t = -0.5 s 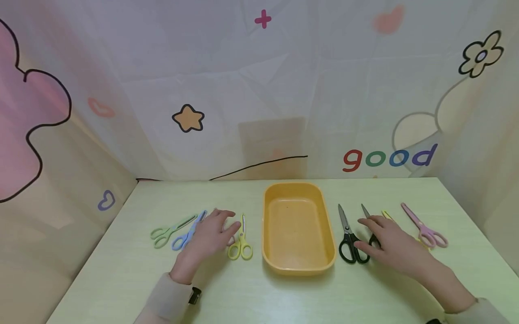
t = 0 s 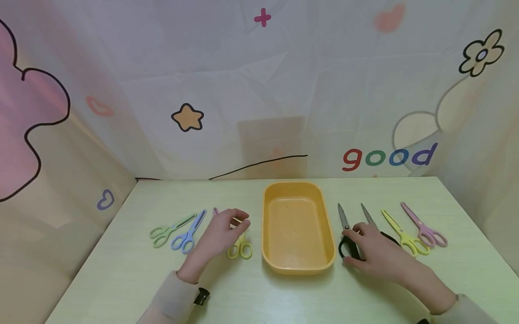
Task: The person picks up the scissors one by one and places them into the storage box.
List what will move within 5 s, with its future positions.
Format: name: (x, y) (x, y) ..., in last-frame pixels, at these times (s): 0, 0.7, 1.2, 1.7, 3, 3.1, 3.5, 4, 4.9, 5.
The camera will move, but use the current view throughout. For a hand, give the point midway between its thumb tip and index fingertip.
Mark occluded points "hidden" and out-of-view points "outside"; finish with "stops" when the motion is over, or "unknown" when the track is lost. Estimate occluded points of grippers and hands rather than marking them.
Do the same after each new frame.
black-handled scissors: (346, 229) (345, 230) (344, 231) (344, 229) (315, 211) (311, 212) (294, 222) (287, 226) (280, 228) (280, 228)
left hand: (252, 216) (263, 216) (267, 217) stops
right hand: (338, 242) (334, 242) (334, 242) (336, 246) (307, 227) (304, 229) (288, 237) (281, 241) stops

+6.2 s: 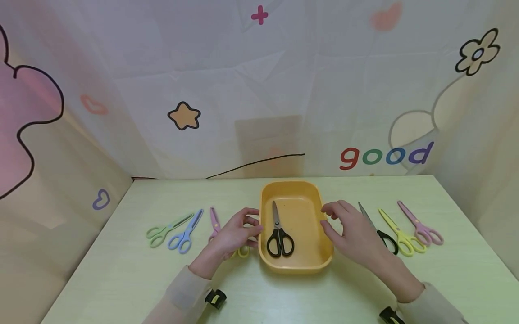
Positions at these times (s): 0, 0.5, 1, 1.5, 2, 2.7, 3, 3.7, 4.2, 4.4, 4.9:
black-handled scissors: (375, 230) (375, 230) (367, 222) (360, 224) (354, 224) (354, 225) (355, 225) (356, 219) (347, 212) (339, 210) (322, 212)
right hand: (320, 214) (340, 223) (353, 234) (348, 237) (340, 229) (344, 236) (345, 236) (342, 230) (333, 223) (328, 223) (311, 226)

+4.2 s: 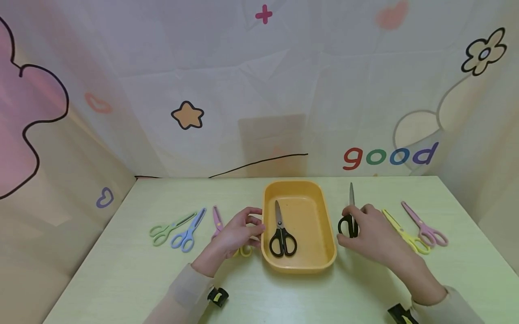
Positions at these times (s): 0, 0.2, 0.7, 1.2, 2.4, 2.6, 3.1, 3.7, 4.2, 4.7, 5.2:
black-handled scissors: (351, 212) (343, 211) (325, 212) (307, 216) (304, 226) (306, 226) (303, 224) (307, 224) (308, 230) stops
right hand: (336, 223) (331, 223) (314, 226) (300, 231) (300, 241) (300, 241) (298, 240) (298, 240) (300, 226) (323, 218) (344, 217)

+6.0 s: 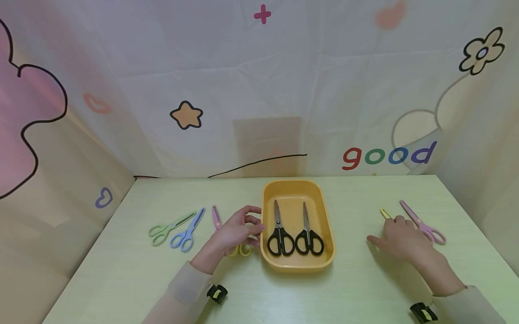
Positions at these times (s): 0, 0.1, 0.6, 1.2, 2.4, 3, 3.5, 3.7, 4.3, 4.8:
yellow scissors: (388, 218) (385, 218) (377, 217) (374, 220) (369, 222) (369, 221) (368, 220) (365, 216) (351, 205) (325, 203)
right hand: (374, 229) (373, 229) (362, 230) (362, 226) (357, 232) (357, 232) (354, 232) (352, 227) (338, 218) (317, 222)

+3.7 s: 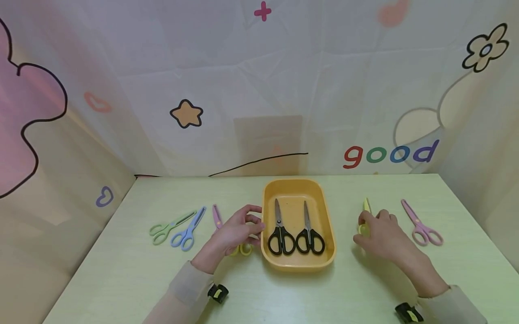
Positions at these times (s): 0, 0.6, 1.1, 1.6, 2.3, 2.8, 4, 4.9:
yellow scissors: (367, 215) (352, 204) (326, 202) (308, 208) (301, 221) (305, 223) (314, 215) (313, 232)
right hand: (353, 227) (339, 217) (317, 221) (303, 226) (294, 235) (298, 240) (301, 235) (321, 210)

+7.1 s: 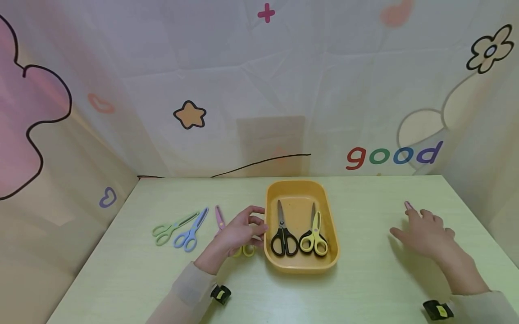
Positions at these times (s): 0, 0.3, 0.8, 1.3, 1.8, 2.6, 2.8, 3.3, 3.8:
pink scissors: (410, 208) (414, 214) (412, 215) (395, 218) (394, 217) (382, 217) (382, 217) (381, 219) (374, 211)
right hand: (391, 214) (397, 221) (391, 231) (379, 230) (381, 224) (372, 227) (374, 228) (369, 229) (359, 224)

